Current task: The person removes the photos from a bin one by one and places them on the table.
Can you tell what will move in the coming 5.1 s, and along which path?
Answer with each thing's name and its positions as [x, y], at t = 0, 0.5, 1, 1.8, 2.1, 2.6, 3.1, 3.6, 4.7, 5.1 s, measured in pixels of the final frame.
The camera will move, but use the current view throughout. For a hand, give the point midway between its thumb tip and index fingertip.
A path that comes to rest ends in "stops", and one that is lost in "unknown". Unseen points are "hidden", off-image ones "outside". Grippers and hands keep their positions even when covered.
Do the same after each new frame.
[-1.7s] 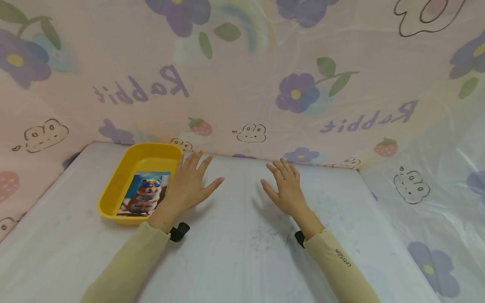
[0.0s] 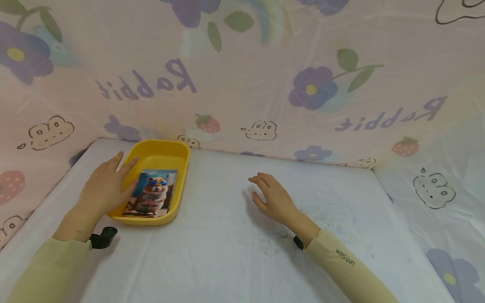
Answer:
left hand: [136, 170] [127, 168] stops
right hand: [253, 187] [246, 190] [231, 185] [192, 167] [176, 163] [154, 172] [149, 174] [153, 176] [158, 174] [156, 171]

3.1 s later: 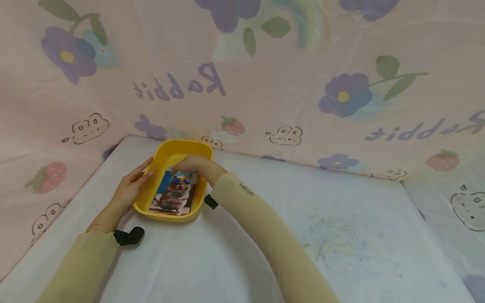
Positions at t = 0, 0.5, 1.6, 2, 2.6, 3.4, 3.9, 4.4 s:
photo of hamster in sunglasses: [174, 193] [174, 193] [173, 192] [172, 189] [184, 178] [241, 188] stops
right hand: [175, 173] [178, 175] [184, 173] [182, 170] [200, 156] [247, 166] [252, 169] [247, 168]

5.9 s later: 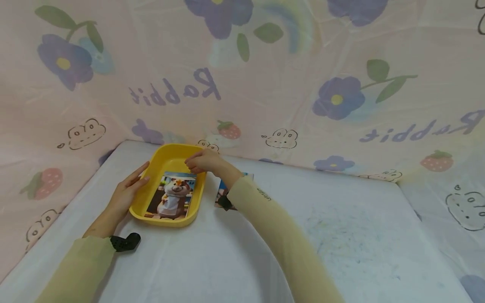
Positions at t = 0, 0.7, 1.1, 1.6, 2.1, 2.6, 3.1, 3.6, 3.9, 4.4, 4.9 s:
photo of hamster in white apron: [172, 197] [172, 197] [172, 197] [168, 198] [168, 197] [168, 197] [172, 183] [200, 175] [218, 174] [244, 180] [263, 185]
right hand: [187, 164] [176, 181] [178, 185] [178, 186] [174, 183] [171, 179] [182, 164] [206, 156] [225, 157] [250, 163] [268, 167]

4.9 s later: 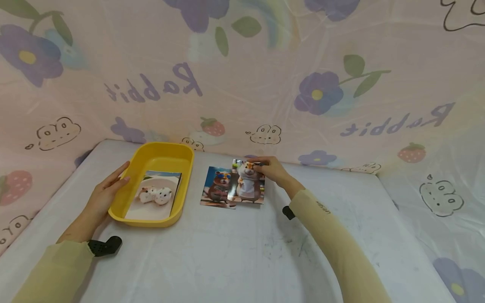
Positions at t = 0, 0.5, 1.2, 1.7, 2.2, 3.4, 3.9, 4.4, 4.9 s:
photo of hamster in white apron: [247, 181] [260, 183] stops
right hand: [253, 164] [266, 167] [265, 170] [264, 167] [238, 164] [175, 167] [163, 173] [159, 178] [159, 179]

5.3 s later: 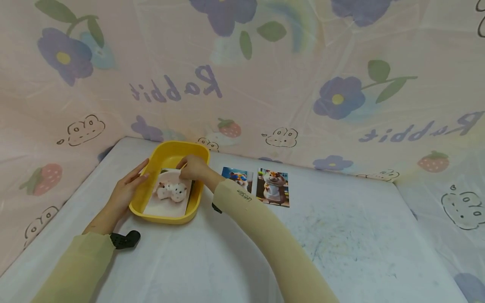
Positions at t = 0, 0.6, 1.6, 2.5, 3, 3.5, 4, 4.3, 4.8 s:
photo of two white hamsters: [168, 194] [170, 189] [219, 189] [230, 227] [222, 235] stops
right hand: [179, 174] [179, 165] [228, 165] [235, 200] [230, 210] [233, 214] [231, 204] [223, 194] [201, 177]

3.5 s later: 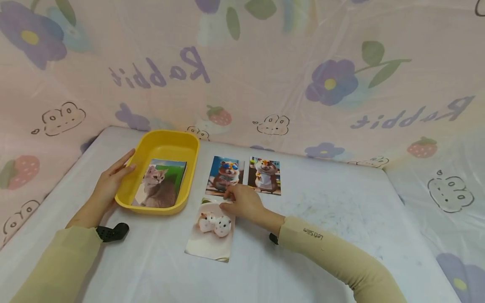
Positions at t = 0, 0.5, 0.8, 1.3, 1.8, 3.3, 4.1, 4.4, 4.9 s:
photo of cat on green background: [160, 183] [160, 183] [160, 183] [160, 183] [160, 183] [159, 184] [156, 183] [160, 178] [176, 169]
right hand: [224, 204] [222, 195] [213, 186] [191, 169] [171, 162] [163, 168] [159, 164] [168, 156] [190, 149]

